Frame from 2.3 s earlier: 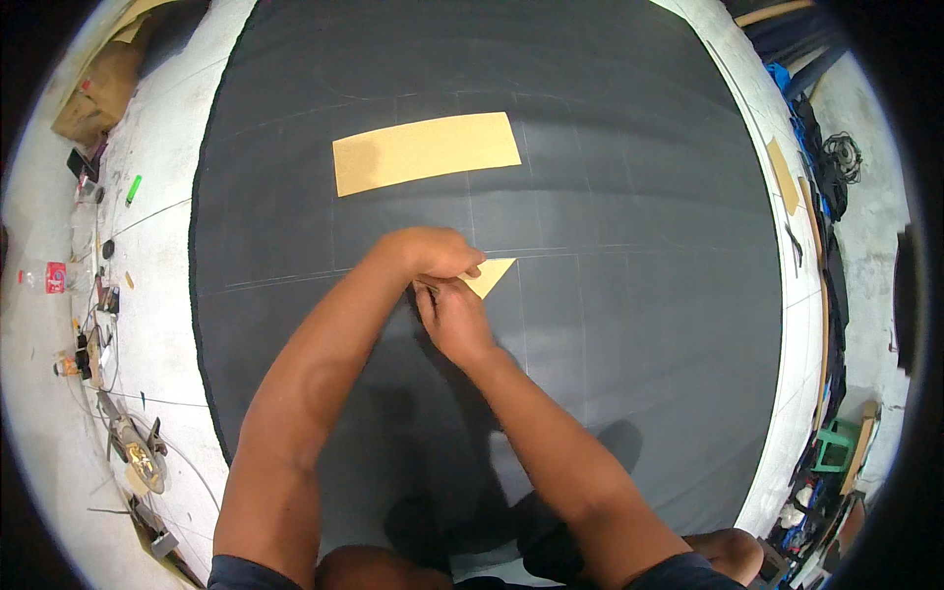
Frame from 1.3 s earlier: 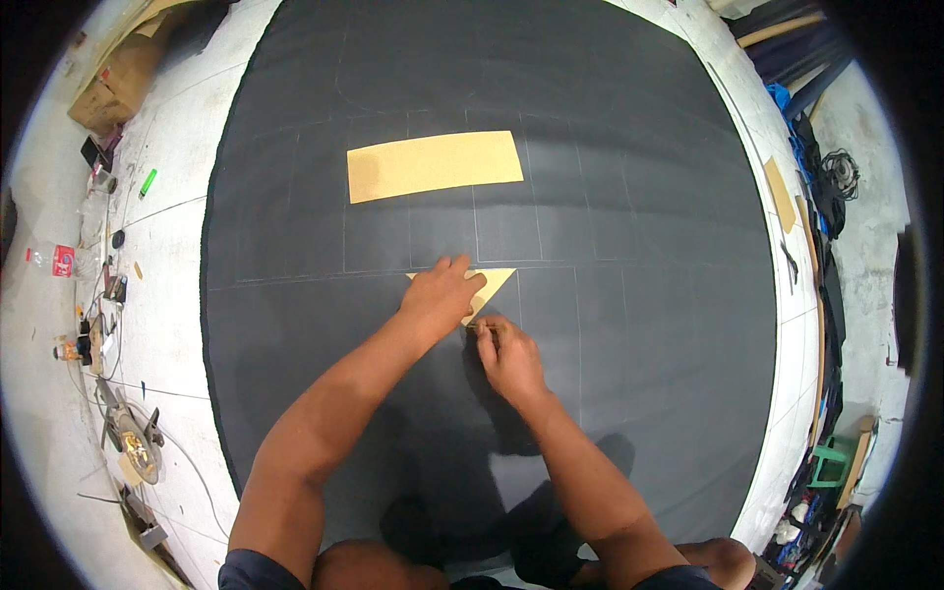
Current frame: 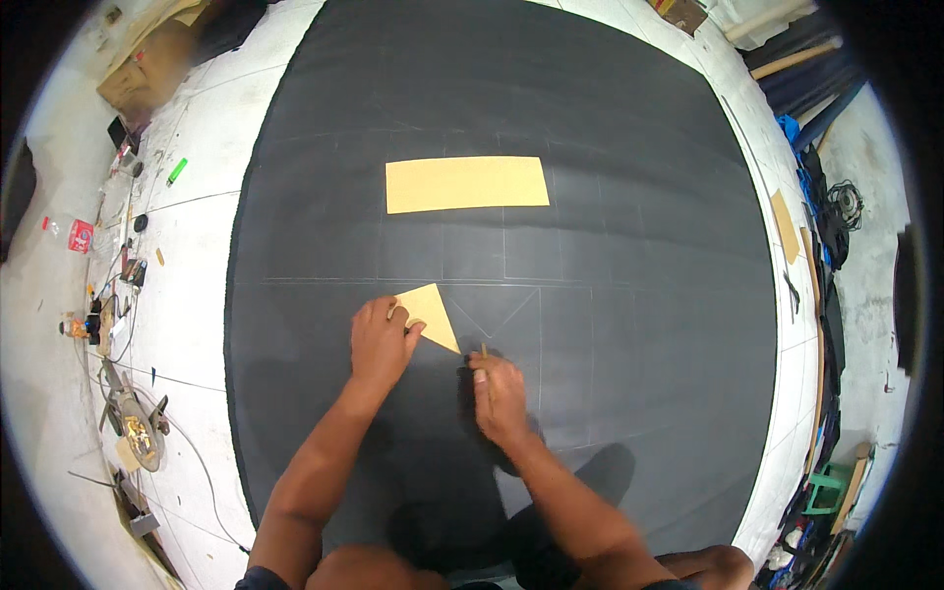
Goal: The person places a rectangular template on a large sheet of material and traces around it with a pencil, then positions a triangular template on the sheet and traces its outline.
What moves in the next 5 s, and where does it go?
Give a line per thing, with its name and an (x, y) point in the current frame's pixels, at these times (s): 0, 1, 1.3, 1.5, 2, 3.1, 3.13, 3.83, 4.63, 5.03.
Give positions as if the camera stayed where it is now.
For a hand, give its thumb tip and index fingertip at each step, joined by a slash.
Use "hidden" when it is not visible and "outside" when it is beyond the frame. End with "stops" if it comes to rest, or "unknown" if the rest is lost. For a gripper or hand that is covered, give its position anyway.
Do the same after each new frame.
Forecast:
triangular yellow cardboard template: (426, 313) (432, 313) (433, 313) (434, 313) (435, 314) (434, 321) (434, 321) (436, 314) (453, 304) (452, 304)
thin yellow pencil: (484, 351) (463, 348) (464, 348) (466, 349) (466, 351) (467, 357) (466, 357) (473, 349) (402, 321) (403, 324)
left hand: (420, 328)/(404, 311) (438, 349)/(438, 326) stops
right hand: (476, 375)/(473, 363) (446, 375)/(451, 361) (446, 375)/(451, 364) (445, 376)/(451, 364) (445, 376)/(451, 364) (443, 383)/(451, 372) (444, 383)/(452, 372) (452, 376)/(457, 361) (391, 325)/(394, 318) (399, 323)/(400, 314)

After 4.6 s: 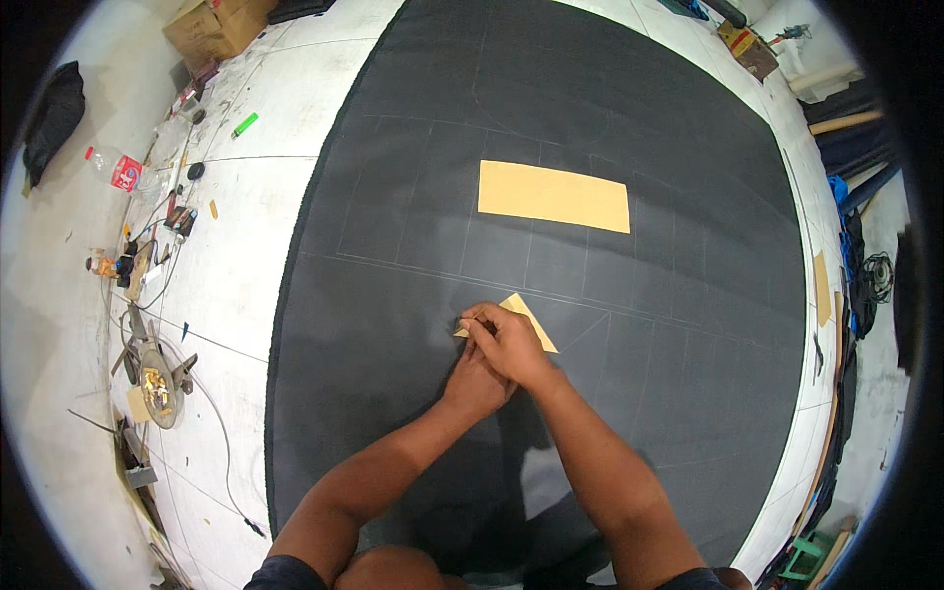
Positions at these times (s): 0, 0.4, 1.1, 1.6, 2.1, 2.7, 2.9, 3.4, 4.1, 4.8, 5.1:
triangular yellow cardboard template: (521, 313) (520, 312) (507, 315) (524, 329) (526, 332) (525, 330) (525, 330) (428, 291) (451, 307) (455, 300) (457, 301)
thin yellow pencil: (475, 322) (474, 325) (533, 290) (502, 360) (481, 344) (573, 353) (573, 355) (560, 423) (518, 405) (483, 334) (484, 335)
left hand: (518, 375)/(516, 337) (520, 373)/(517, 337) (521, 361)/(516, 334) (501, 330)/(507, 326) (504, 325)/(497, 325) (507, 321)/(500, 321) (505, 321)/(504, 321) (424, 315)/(428, 292) (435, 329)/(432, 308) (443, 324)/(434, 294) (446, 325)/(433, 295)
right hand: (464, 324)/(466, 317) (472, 323)/(472, 314) (536, 282)/(540, 282) (504, 363)/(504, 356) (470, 342)/(474, 340) (575, 350)/(575, 351) (576, 349)/(575, 352) (565, 420)/(557, 413) (512, 407)/(520, 397) (475, 336)/(493, 303) (475, 337)/(497, 302)

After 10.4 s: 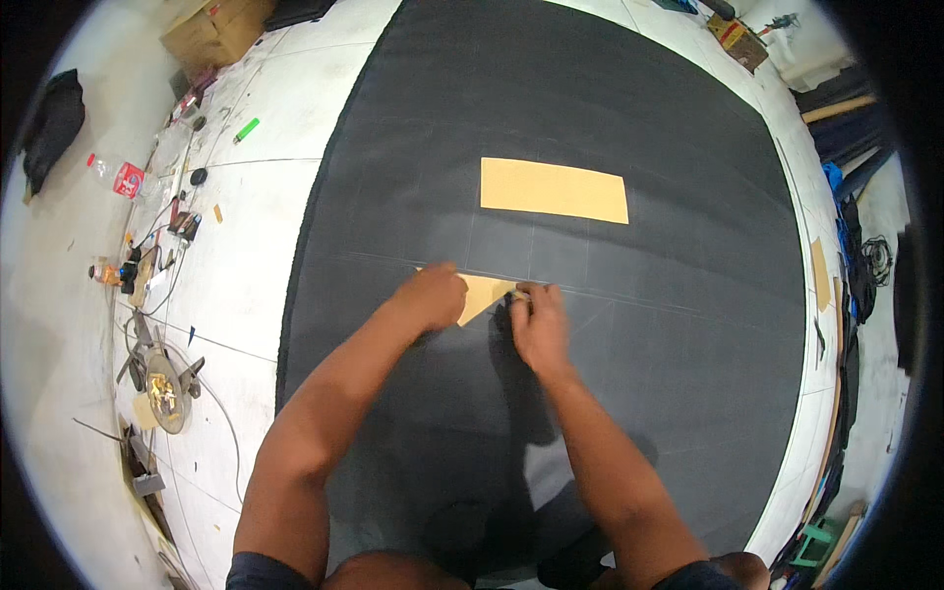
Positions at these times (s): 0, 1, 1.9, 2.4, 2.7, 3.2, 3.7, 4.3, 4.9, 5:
triangular yellow cardboard template: (475, 294) (490, 291) (477, 293) (472, 299) (477, 293) (404, 315) (406, 297) (413, 296) stops
thin yellow pencil: (521, 295) (438, 282) (458, 312) (477, 335) (501, 337) (523, 374) (523, 372) (447, 338) stops
left hand: (463, 297)/(453, 296) (468, 265)/(456, 273) (486, 272)/(459, 282) (484, 279)/(458, 277) (466, 293)/(457, 283) (405, 329)/(396, 301) (421, 318)/(391, 288) (423, 317)/(396, 289) (416, 322)/(395, 294) (416, 322)/(395, 293)
right hand: (513, 300)/(524, 285) (430, 284)/(429, 273) (462, 321)/(462, 312) (478, 341)/(478, 330) (503, 341)/(499, 333) (509, 394)/(510, 374) (508, 394)/(509, 373) (439, 374)/(440, 361) stops

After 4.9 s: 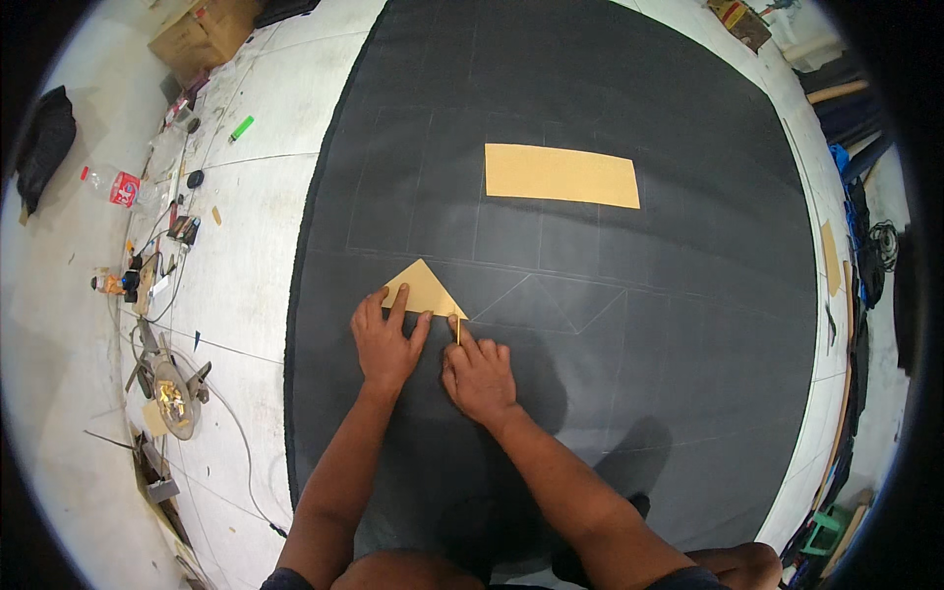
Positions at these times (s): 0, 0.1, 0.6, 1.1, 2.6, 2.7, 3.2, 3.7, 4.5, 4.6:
triangular yellow cardboard template: (420, 289) (421, 290) (421, 293) (421, 291) (421, 291) (421, 291) (420, 291) (423, 286) (445, 304) (445, 305)
thin yellow pencil: (459, 330) (460, 331) (462, 331) (464, 330) (463, 329) (463, 329) (462, 329) (481, 329) (390, 313) (390, 314)
left hand: (424, 316)/(402, 288) (424, 316)/(401, 288) (423, 318)/(403, 291) (426, 318)/(411, 295) (428, 317)/(411, 295) (428, 317)/(411, 295) (429, 316)/(418, 289) (433, 308)/(429, 294) (436, 278)/(428, 293) (436, 279)/(428, 293)
right hand: (448, 366)/(452, 354) (449, 366)/(453, 354) (450, 364)/(453, 353) (451, 364)/(456, 356) (449, 363)/(453, 352) (449, 364)/(453, 352) (451, 364)/(455, 353) (458, 351)/(463, 328) (382, 315)/(381, 309) (381, 315)/(381, 310)

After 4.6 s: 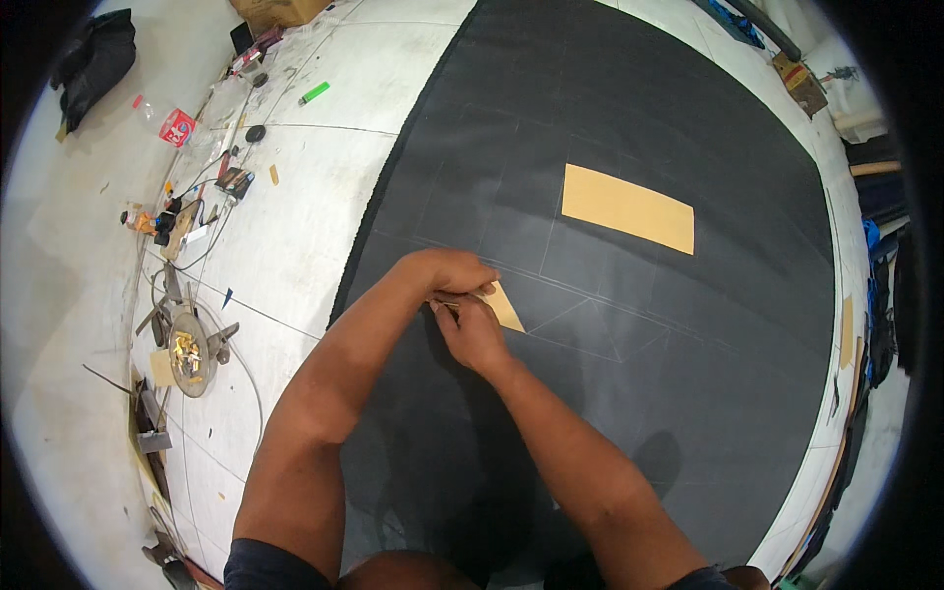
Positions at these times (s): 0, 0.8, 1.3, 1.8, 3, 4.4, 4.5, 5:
triangular yellow cardboard template: (497, 305) (499, 294) (500, 297) (479, 282) (481, 275) (481, 289) (481, 287) (470, 280)
thin yellow pencil: (445, 304) (460, 298) (454, 296) (532, 319) (444, 277) (569, 252) (614, 303) (548, 443)
left hand: (495, 278)/(481, 291) (498, 269)/(484, 286) (496, 271)/(479, 284) (503, 303)/(488, 285) (503, 328)/(482, 293) (502, 318)/(486, 286) (500, 317)/(484, 285) (487, 307)/(463, 274)
right hand: (437, 304)/(436, 298) (450, 301)/(452, 297) (443, 304)/(444, 298) (524, 324)/(520, 318) (436, 278)/(435, 276) (561, 249)/(552, 253) (606, 301)/(591, 299) (550, 450)/(553, 437)

